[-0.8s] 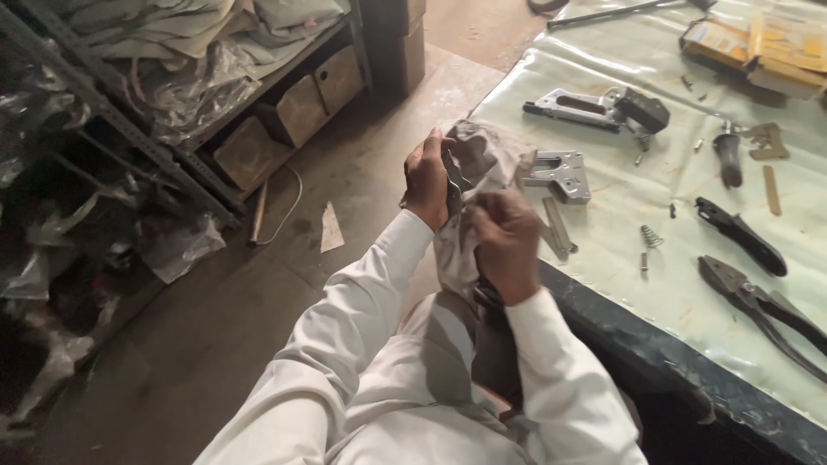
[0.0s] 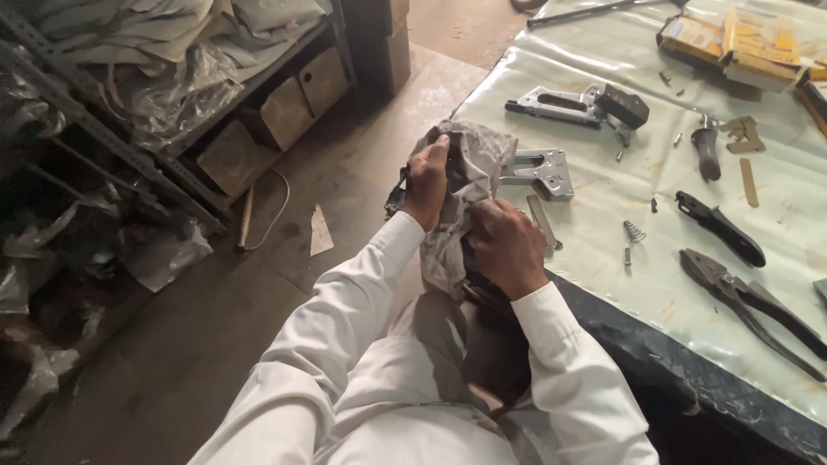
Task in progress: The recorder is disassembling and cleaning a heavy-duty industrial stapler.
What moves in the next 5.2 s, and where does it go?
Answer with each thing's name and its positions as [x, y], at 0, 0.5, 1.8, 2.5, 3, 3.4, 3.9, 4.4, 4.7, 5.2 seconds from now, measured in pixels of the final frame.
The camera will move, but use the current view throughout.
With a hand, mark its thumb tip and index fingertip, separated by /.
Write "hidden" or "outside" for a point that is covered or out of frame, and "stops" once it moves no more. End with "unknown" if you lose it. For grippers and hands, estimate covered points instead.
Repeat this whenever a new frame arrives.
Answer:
stained grey cleaning rag: [465, 194] [463, 194] [454, 212] [455, 209] [460, 213] [458, 217] [444, 212] [455, 181] [461, 178] [468, 214]
dark metal stapler part: [447, 178] [449, 164] [453, 177] [452, 175] [415, 168] [372, 252] [376, 273] [397, 169] [458, 127] [436, 168]
left hand: [442, 137]/[455, 156] [431, 136]/[447, 150] [440, 142]/[454, 157] [445, 149]/[446, 162] [376, 129]/[405, 146] [358, 215]/[375, 220] [375, 231]/[383, 243] [382, 121]/[393, 137] [456, 81]/[472, 95] [423, 125]/[449, 118]
right hand: [474, 226]/[471, 215] [471, 232]/[469, 219] [464, 207]/[470, 199] [468, 213]/[469, 198] [483, 251]/[487, 238] [527, 219]/[530, 204] [545, 206]/[555, 199] [542, 160]/[545, 144] [477, 194]/[493, 171] [488, 205]/[492, 203]

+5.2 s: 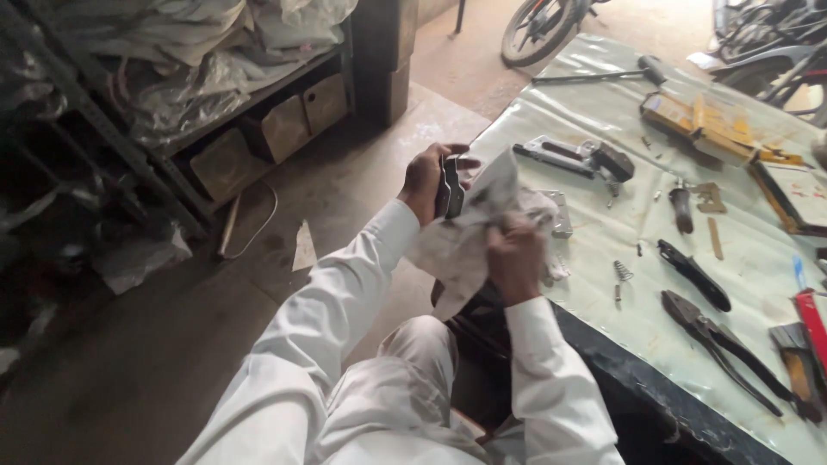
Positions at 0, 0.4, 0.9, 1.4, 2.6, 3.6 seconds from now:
stained grey cleaning rag: [476, 232] [487, 216] [485, 215] [484, 217] [462, 200] [493, 196]
left hand: [445, 147]/[467, 145] [438, 145]/[457, 145] [459, 158]/[467, 180] [444, 152]/[458, 171] [500, 178]/[498, 173] [523, 179]/[492, 158]
right hand: [495, 227]/[498, 225] [461, 229]/[461, 214] [459, 263]/[455, 235] [462, 257]/[457, 231] [500, 177]/[503, 175] [579, 268]/[608, 245]

